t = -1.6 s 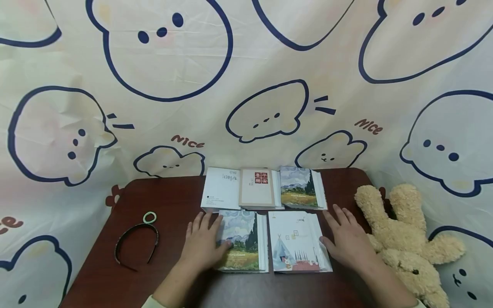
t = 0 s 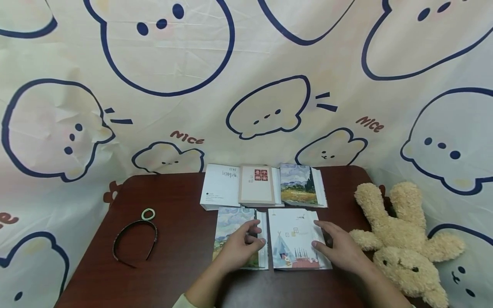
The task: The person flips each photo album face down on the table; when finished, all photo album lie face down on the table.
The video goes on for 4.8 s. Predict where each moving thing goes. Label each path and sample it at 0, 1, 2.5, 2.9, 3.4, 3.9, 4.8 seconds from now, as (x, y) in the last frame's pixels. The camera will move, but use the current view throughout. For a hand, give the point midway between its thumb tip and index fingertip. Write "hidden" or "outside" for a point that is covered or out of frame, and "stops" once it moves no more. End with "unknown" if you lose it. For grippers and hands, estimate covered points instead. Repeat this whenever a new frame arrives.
white photo album with tent illustration and blue spine: (297, 239) (297, 239) (292, 235) (291, 233) (289, 232) (284, 231) (281, 229)
left hand: (258, 230) (270, 238) (267, 232) (267, 231) (269, 233) stops
right hand: (308, 232) (304, 239) (297, 238) (296, 236) (293, 236) (288, 235) (284, 234)

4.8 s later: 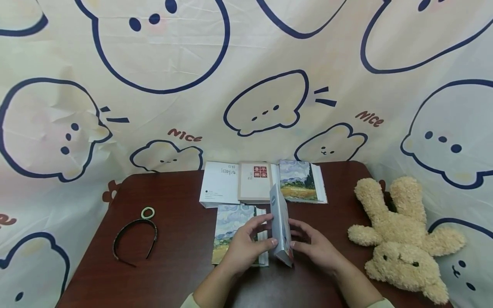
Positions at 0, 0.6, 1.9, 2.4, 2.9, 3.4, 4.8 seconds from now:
white photo album with tent illustration and blue spine: (280, 226) (283, 225) (296, 224) (302, 224) (306, 226) (310, 228) (304, 234)
left hand: (270, 227) (273, 225) (287, 232) (292, 237) (295, 242) (293, 246) (285, 245)
right hand: (283, 231) (285, 227) (296, 215) (305, 217) (314, 220) (323, 222) (324, 236)

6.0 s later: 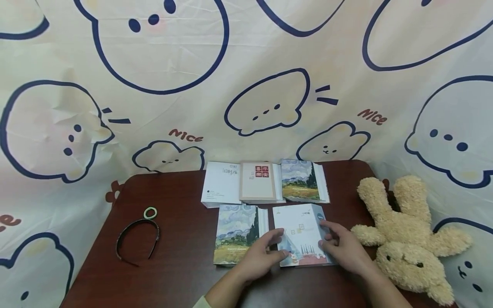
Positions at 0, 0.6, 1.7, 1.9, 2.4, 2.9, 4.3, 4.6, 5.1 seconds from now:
landscape painting photo album with green spine: (240, 234) (240, 234) (240, 234) (240, 234) (242, 235) (241, 235) (236, 237) (233, 238) (230, 238)
left hand: (281, 240) (264, 235) (232, 233) (226, 232) (213, 231) (214, 233) (210, 235) (208, 235) (205, 233)
right hand: (315, 231) (296, 231) (263, 235) (258, 236) (250, 240) (247, 241) (241, 244) (239, 244) (236, 244)

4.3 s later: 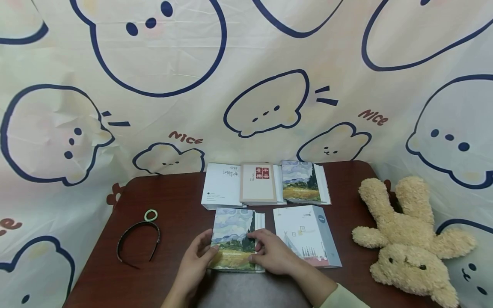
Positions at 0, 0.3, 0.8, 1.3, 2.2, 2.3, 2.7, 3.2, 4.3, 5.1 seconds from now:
landscape painting photo album with green spine: (236, 240) (233, 240) (231, 240) (228, 238) (225, 237) (225, 237) (225, 236) (225, 236) (232, 235) (249, 235)
left hand: (210, 237) (208, 237) (205, 235) (204, 234) (205, 232) (205, 232) (205, 232) (207, 232) (217, 233) (240, 238)
right hand: (241, 247) (239, 247) (236, 246) (232, 245) (229, 241) (228, 241) (227, 241) (226, 242) (234, 232) (252, 224)

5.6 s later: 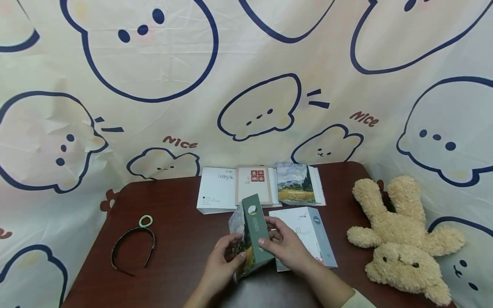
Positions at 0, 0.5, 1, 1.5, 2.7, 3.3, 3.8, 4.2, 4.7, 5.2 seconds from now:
landscape painting photo album with green spine: (250, 238) (252, 238) (248, 240) (242, 243) (231, 250) stops
left hand: (240, 244) (241, 246) (237, 247) (228, 248) (216, 249) (216, 243) (218, 238) (210, 234) (202, 224) (194, 213)
right hand: (255, 227) (260, 229) (260, 234) (255, 239) (245, 249) (245, 249) (245, 249) (241, 244) (233, 227) (226, 214)

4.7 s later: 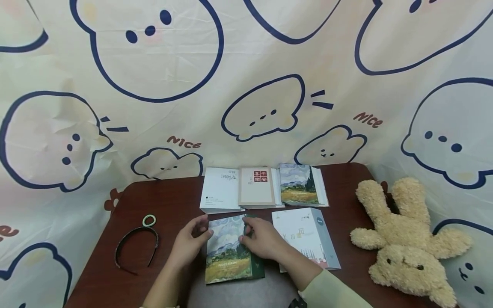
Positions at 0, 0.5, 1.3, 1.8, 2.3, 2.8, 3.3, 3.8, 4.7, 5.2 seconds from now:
white photo album with black lettering: (220, 189) (220, 189) (220, 189) (220, 191) (219, 190) (215, 193) (210, 193) (205, 193) (199, 189) (195, 188)
left hand: (205, 223) (197, 213) (198, 203) (200, 201) (200, 201) (193, 204) (188, 205) (182, 203) (178, 195) (178, 193)
right hand: (236, 227) (229, 214) (222, 205) (217, 205) (214, 208) (208, 211) (203, 212) (200, 212) (199, 207) (196, 204)

